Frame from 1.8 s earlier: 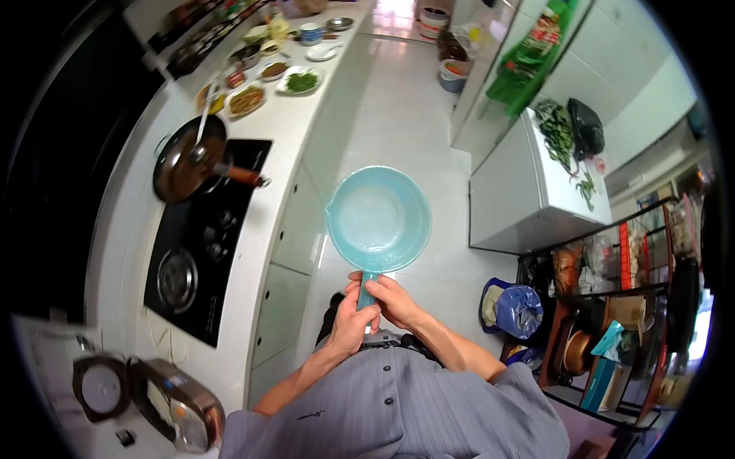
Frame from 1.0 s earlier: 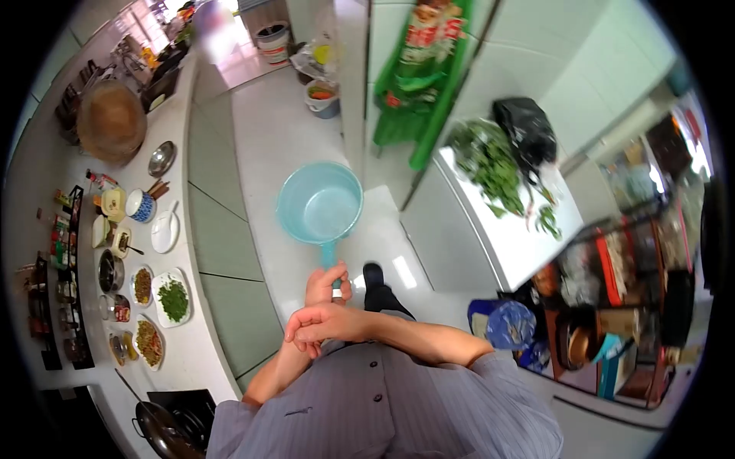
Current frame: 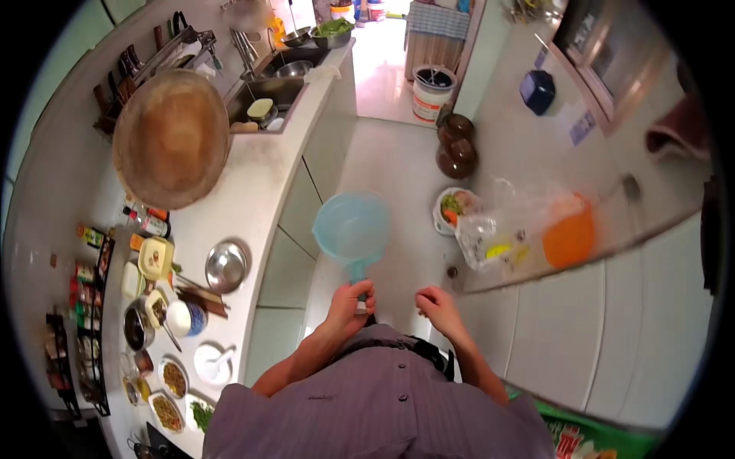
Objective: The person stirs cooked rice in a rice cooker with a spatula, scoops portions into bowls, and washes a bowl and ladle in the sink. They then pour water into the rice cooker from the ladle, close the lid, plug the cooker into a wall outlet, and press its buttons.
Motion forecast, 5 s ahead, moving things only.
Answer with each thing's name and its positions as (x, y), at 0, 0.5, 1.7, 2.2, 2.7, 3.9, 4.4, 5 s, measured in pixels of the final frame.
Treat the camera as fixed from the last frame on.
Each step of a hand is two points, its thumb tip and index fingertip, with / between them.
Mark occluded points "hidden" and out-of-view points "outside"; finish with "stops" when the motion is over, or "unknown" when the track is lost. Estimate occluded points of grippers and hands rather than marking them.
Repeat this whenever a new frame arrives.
light blue plastic water ladle: (351, 231) (335, 108) (266, 67) (266, 62) (267, 61) (269, 61) (273, 66) (266, 61)
left hand: (370, 284)/(368, 285) (351, 140)/(350, 144) (289, 71)/(289, 74) (293, 58)/(293, 62) (296, 56)/(294, 59) (298, 55)/(296, 59) (298, 60)/(298, 63) (297, 54)/(295, 60)
right hand: (417, 299)/(415, 298) (392, 163)/(392, 166) (276, 59)/(277, 61) (245, 75)/(249, 77) stops

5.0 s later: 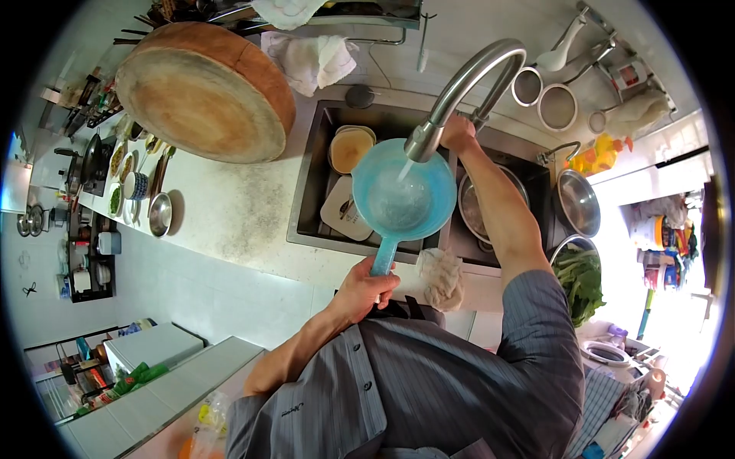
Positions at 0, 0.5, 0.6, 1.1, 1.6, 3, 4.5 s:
light blue plastic water ladle: (403, 194) (409, 197) (410, 196) (417, 200) (410, 205) (306, 246) (84, 292)
left hand: (397, 280)/(394, 269) (403, 289)/(400, 275) (404, 288)/(401, 276) (412, 291)/(409, 279) (416, 293)/(412, 281) (317, 326)/(322, 311) (106, 315)/(109, 317)
right hand: (436, 124)/(439, 128) (438, 125)/(439, 128) (436, 126)/(439, 129) (435, 125)/(439, 129) (438, 127)/(438, 129) (328, 302)/(321, 302) (91, 296)/(95, 298)

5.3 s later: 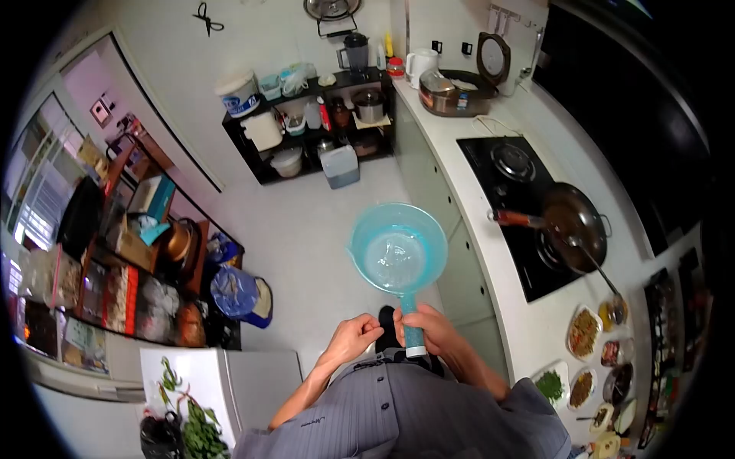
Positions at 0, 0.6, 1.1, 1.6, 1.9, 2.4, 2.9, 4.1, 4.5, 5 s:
light blue plastic water ladle: (399, 252) (408, 138) (443, 107) (478, 88) (484, 80) (481, 79) (481, 84) (461, 125) (468, 138) (475, 144)
left hand: (381, 332)/(375, 331) (375, 184)/(372, 186) (386, 112)/(385, 113) (420, 83)/(420, 84) (433, 71)/(433, 71) (432, 67)/(433, 67) (432, 67)/(433, 68) (474, 36)/(477, 32) (489, 35)/(493, 29) (487, 34)/(491, 33)
right hand: (405, 319)/(395, 318) (400, 153)/(394, 158) (421, 100)/(416, 105) (451, 76)/(449, 81) (457, 64)/(454, 70) (451, 61)/(450, 66) (447, 67)/(447, 71) (436, 104)/(434, 106) (440, 118)/(440, 119) (450, 121)/(448, 124)

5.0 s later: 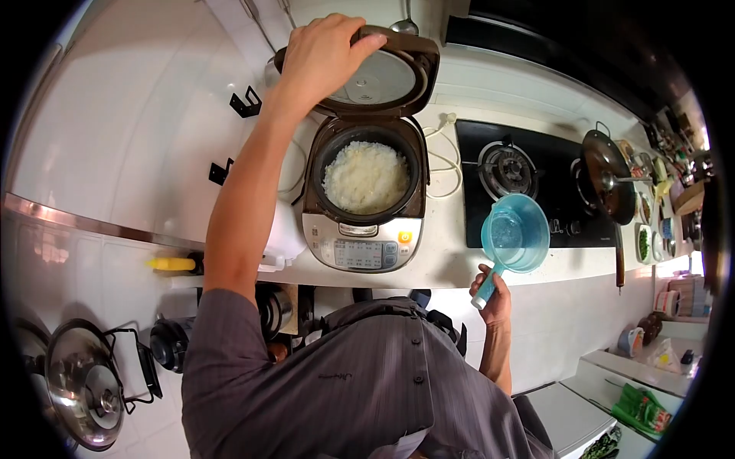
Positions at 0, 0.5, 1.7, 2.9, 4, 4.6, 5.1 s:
rice cooker lid: (367, 73) (365, 154) (366, 166) stops
white power plug with cord: (449, 118) (449, 118) (448, 114) (403, 55) stops
left hand: (377, 40)/(358, 23) (361, 209)/(362, 199) (362, 208)/(353, 197) (365, 208)/(351, 196) (366, 207)/(353, 197) (363, 209)/(352, 199) (361, 213)/(353, 201)
right hand: (497, 273)/(481, 269) (541, 267)/(534, 269) (440, 122)/(446, 127) (408, 62)/(400, 73) (406, 56)/(419, 71) (401, 60)/(412, 76) (409, 120)/(415, 118)

